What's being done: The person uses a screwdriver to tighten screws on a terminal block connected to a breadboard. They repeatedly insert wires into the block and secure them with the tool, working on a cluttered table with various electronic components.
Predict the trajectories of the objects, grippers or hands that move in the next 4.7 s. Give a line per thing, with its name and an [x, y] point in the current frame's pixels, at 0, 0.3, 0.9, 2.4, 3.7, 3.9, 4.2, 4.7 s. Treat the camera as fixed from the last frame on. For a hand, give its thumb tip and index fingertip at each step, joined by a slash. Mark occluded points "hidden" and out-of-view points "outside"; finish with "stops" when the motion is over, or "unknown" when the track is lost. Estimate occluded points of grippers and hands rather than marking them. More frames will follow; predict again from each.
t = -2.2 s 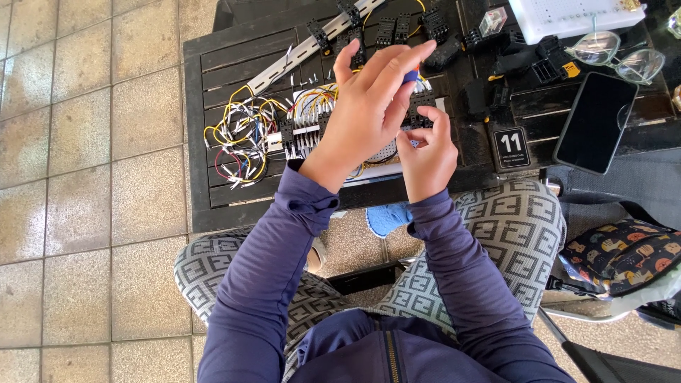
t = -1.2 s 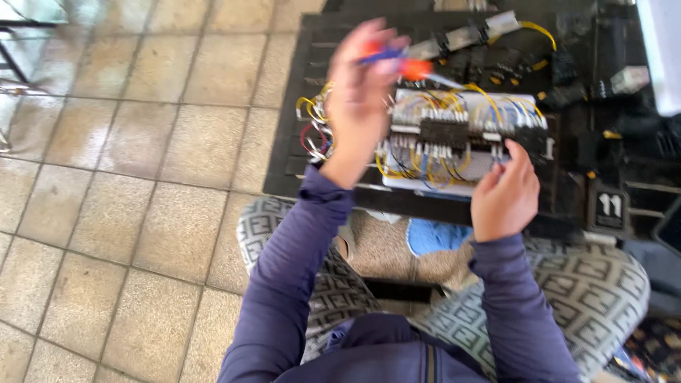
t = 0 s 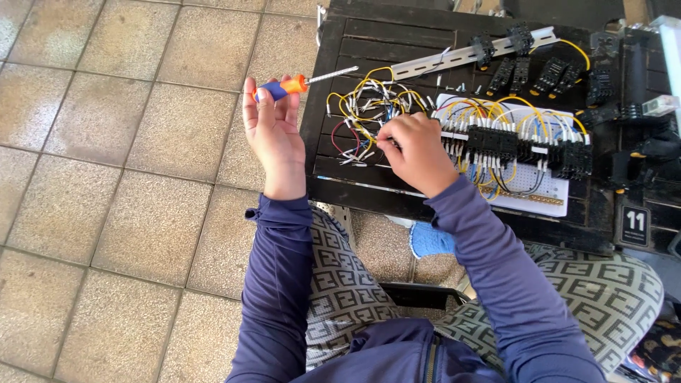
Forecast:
blue and orange screwdriver: [299, 84] [304, 89] [339, 103] [362, 110] [366, 111] [365, 111] [382, 115] [533, 123]
short yellow wire with white ends: [369, 144] [428, 160] [518, 187] [523, 178] [523, 177] [521, 177] [518, 175] [514, 177]
left hand: [259, 93]/[250, 81] [265, 94]/[256, 82] [302, 104]/[289, 89] [328, 106]/[314, 90] [333, 107]/[319, 89] [331, 107]/[318, 90] [350, 106]/[330, 85] [519, 118]/[524, 79]
right hand: [379, 144]/[383, 142] [445, 167]/[449, 166] [535, 196]/[532, 203] [524, 182]/[522, 186] [522, 180]/[518, 185] [520, 178]/[517, 184] [518, 178]/[518, 181] [512, 182]/[513, 184]

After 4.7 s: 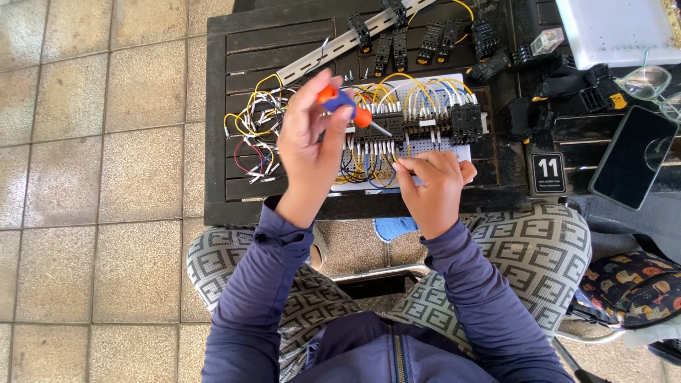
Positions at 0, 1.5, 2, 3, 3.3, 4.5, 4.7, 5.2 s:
blue and orange screwdriver: [358, 114] [399, 101] [405, 110] [401, 110] [400, 111] [436, 107] stops
short yellow wire with white ends: [395, 160] [396, 161] [397, 161] [401, 162] [417, 165] [411, 172] stops
left hand: [347, 111]/[326, 75] [414, 104]/[419, 77] [399, 107]/[420, 73] [403, 102]/[418, 73] [400, 102]/[416, 76] [439, 107]/[455, 80] [439, 108]/[458, 82] [440, 108]/[461, 84]
right hand: [399, 163]/[399, 166] [401, 160]/[401, 166] [402, 160]/[401, 166] [408, 167]/[409, 174] [440, 176]/[444, 176] [434, 153]/[434, 159] stops

